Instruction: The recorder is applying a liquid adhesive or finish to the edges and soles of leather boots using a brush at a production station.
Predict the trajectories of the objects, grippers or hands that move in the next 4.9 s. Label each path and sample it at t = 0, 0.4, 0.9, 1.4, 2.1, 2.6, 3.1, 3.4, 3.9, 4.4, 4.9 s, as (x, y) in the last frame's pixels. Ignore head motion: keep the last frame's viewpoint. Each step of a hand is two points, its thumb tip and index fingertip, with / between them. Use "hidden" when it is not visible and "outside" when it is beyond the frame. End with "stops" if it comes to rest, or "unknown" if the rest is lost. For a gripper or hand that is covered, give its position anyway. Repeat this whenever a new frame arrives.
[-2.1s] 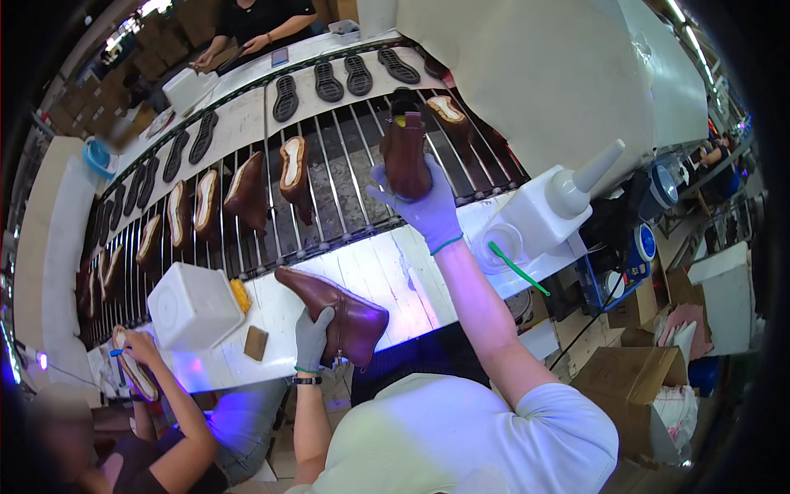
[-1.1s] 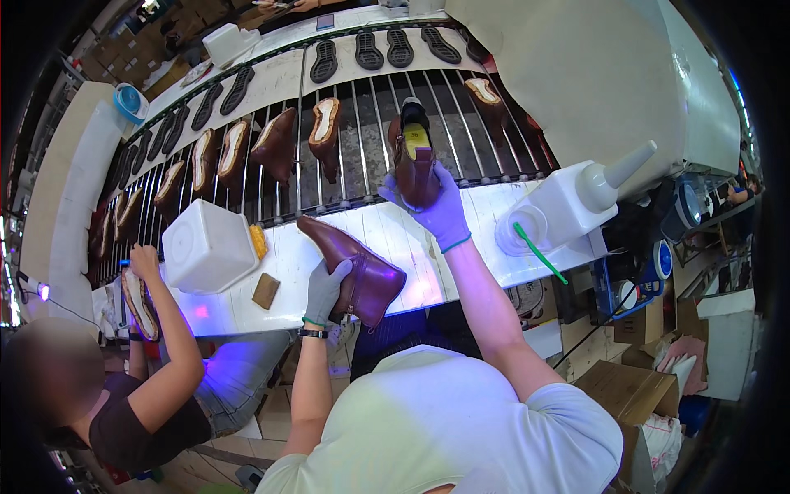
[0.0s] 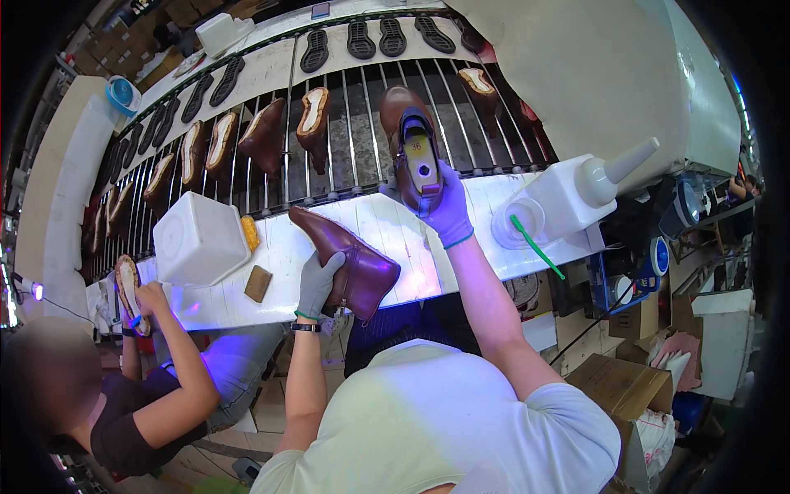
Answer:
brown leather ankle boot: (412, 151) (415, 150) (413, 149) (419, 141) (437, 149) (452, 153) (455, 157) (454, 157) (453, 158) (409, 152) (373, 114)
left hand: (340, 255)/(338, 250) (342, 255)/(339, 249) (337, 256)/(327, 255) (333, 385)/(370, 371) (353, 492)/(385, 469) (355, 488)/(371, 456) (361, 490)/(379, 452) outside/(371, 456) outside/(360, 471) (279, 290)/(292, 291) (312, 285)/(311, 289)
right hand: (442, 162)/(406, 153) (434, 161)/(406, 160) (433, 160)/(406, 160) (440, 152)/(411, 148) (455, 155)/(438, 147) (475, 163)/(459, 140) (476, 166)/(463, 143) (476, 166)/(462, 142) (477, 166)/(460, 145) (435, 158)/(424, 150) (384, 110)/(393, 100)

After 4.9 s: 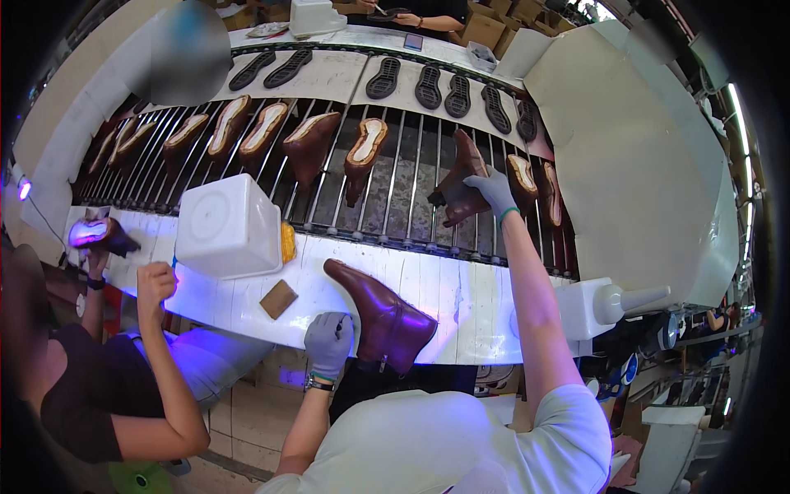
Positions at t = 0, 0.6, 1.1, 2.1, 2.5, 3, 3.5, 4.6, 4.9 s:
brown leather ankle boot: (463, 182) (452, 161) (410, 164) (400, 163) stops
brown leather ankle boot: (385, 321) (385, 321) (385, 321) (385, 321) (391, 318) (386, 307) (411, 344) (442, 357) (443, 356)
green toothbrush: (544, 337) (544, 337) (544, 337) (542, 335) (541, 335) (538, 328) (537, 323) (474, 311) (476, 306)
left hand: (347, 317)/(344, 320) (347, 320)/(345, 319) (346, 320)/(346, 320) (350, 319)/(349, 320) (375, 301)/(348, 294) (383, 318)/(347, 286) (423, 354)/(422, 330) (455, 366)/(443, 347) (455, 365)/(442, 347)
right hand: (467, 179)/(474, 172) (449, 170)/(464, 155) (399, 166)/(424, 147) (410, 187)/(425, 158) (550, 337)/(558, 333) (541, 344)/(546, 340) (536, 341)/(530, 324) (486, 329)/(485, 322) (490, 324)/(489, 316)

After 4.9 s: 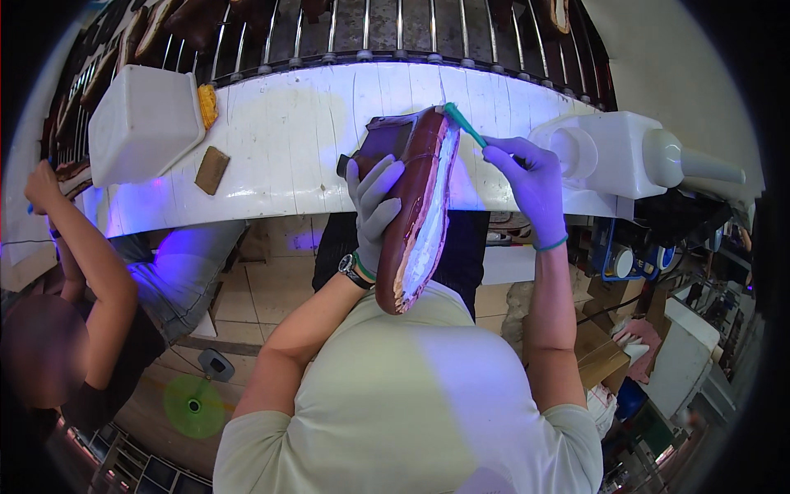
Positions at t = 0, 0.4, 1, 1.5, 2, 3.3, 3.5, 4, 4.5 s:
brown leather ankle boot: (411, 201) (413, 203) (412, 202) (414, 217) (420, 145) (385, 150) (367, 168) (406, 181) (421, 179)
green toothbrush: (468, 128) (453, 200) (457, 183) (441, 266) (452, 183) (571, 172) (563, 172) (585, 149) (493, 235)
left hand: (436, 214)/(402, 188) (443, 208)/(403, 183) (436, 201)/(398, 156) (439, 241)/(443, 164) (406, 217)/(443, 144) (332, 110)/(381, 112) (318, 127)/(375, 130) (358, 125)/(400, 125) (386, 117)/(406, 106)
right hand: (487, 153)/(485, 142) (479, 221)/(472, 205) (482, 219)/(479, 197) (477, 267)/(469, 235) (510, 175)/(496, 145) (570, 191)/(576, 187) (567, 189)/(569, 185) (581, 178)/(567, 159) (525, 242)/(518, 217)

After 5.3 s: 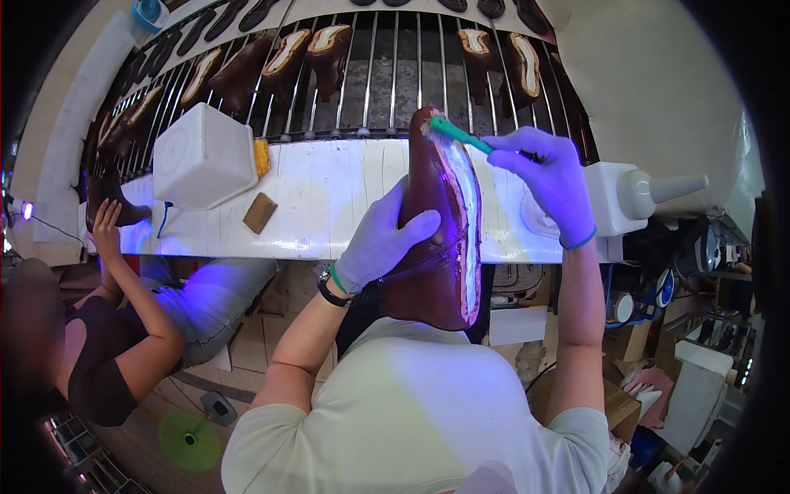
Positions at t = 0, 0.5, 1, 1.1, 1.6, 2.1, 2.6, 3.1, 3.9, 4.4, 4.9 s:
brown leather ankle boot: (436, 232) (425, 225) (417, 219) (420, 218) (424, 222) (432, 265) (434, 278) (425, 277) (380, 221) (370, 202) (335, 124)
green toothbrush: (463, 137) (464, 179) (465, 237) (465, 181) (479, 256) (482, 253) (478, 237) (475, 245) (526, 213) (524, 237) (518, 223)
left hand: (437, 214)/(434, 184) (408, 192)/(419, 179) (391, 176)/(409, 170) (396, 174)/(414, 168) (410, 168)/(430, 171) (446, 212)/(465, 207) (484, 289)/(486, 299) (486, 286)/(474, 291) (375, 179)/(376, 171) (359, 267)/(351, 196) (347, 151)/(340, 128)
right hand: (496, 160)/(491, 145) (500, 192)/(489, 175) (502, 232)/(492, 219) (501, 205)/(492, 191) (514, 253)/(499, 235) (511, 251)/(492, 227) (502, 230)/(484, 211) (504, 233)/(487, 217) (547, 226)/(536, 213) (521, 246)/(509, 246) (517, 234)/(503, 229)

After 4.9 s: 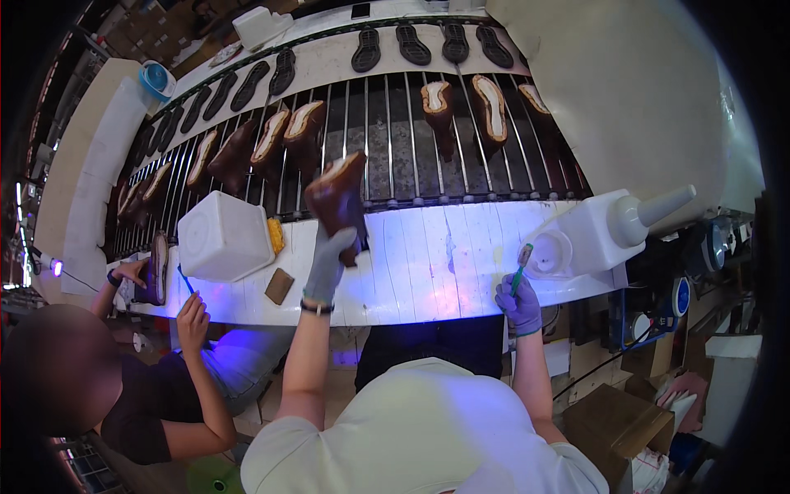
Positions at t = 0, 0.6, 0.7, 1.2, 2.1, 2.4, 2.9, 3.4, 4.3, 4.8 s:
brown leather ankle boot: (338, 201) (333, 132) stops
brown leather ankle boot: (438, 112) (438, 112) (438, 112) (438, 112) (438, 112) (438, 112) (420, 101) (421, 117) (384, 185) (375, 188)
green toothbrush: (520, 270) (501, 260) (501, 258) (436, 283) (525, 181) (515, 273) stops
left hand: (350, 229)/(342, 206) (362, 183)/(333, 169) (362, 189)/(335, 172) (361, 191)/(341, 175) (407, 205)/(379, 190) (422, 174)/(398, 162) (457, 112)/(429, 90) (434, 124)/(405, 110) (366, 185)/(401, 180) (363, 189)/(393, 180)
right hand: (520, 282)/(505, 279) (509, 281)/(509, 270) (509, 278)/(512, 266) (451, 294)/(446, 292) (534, 188)/(513, 185) (525, 266)/(516, 264) (483, 301)/(480, 319) (517, 300)/(495, 310) (512, 292)/(500, 292) (514, 291)/(501, 292)

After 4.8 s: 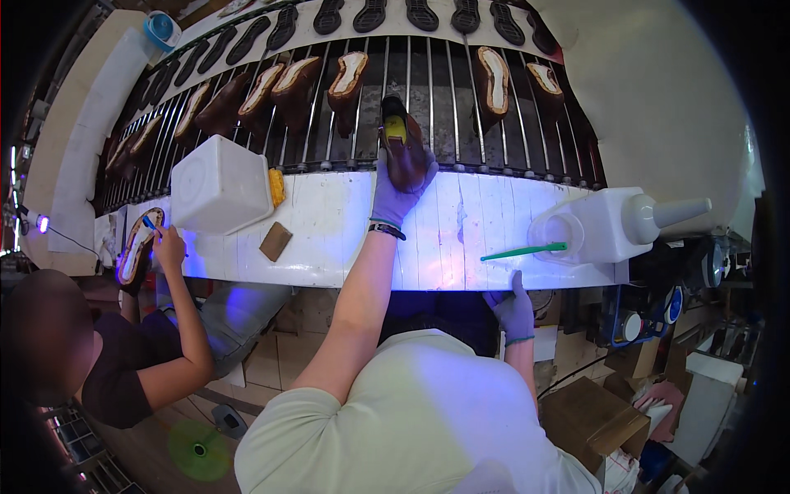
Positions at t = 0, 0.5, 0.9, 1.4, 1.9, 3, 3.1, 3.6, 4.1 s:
brown leather ankle boot: (401, 146) (408, 143) (419, 148) (417, 148) (410, 146) (434, 154) (434, 154) (402, 88) (394, 72)
left hand: (381, 148)/(413, 143) (387, 147)/(421, 144) (396, 148)/(433, 149) (395, 149)/(431, 150) (392, 153)/(428, 146) (407, 155)/(446, 161) (408, 161)/(442, 164) (407, 96)/(386, 77) (404, 66)/(387, 59)

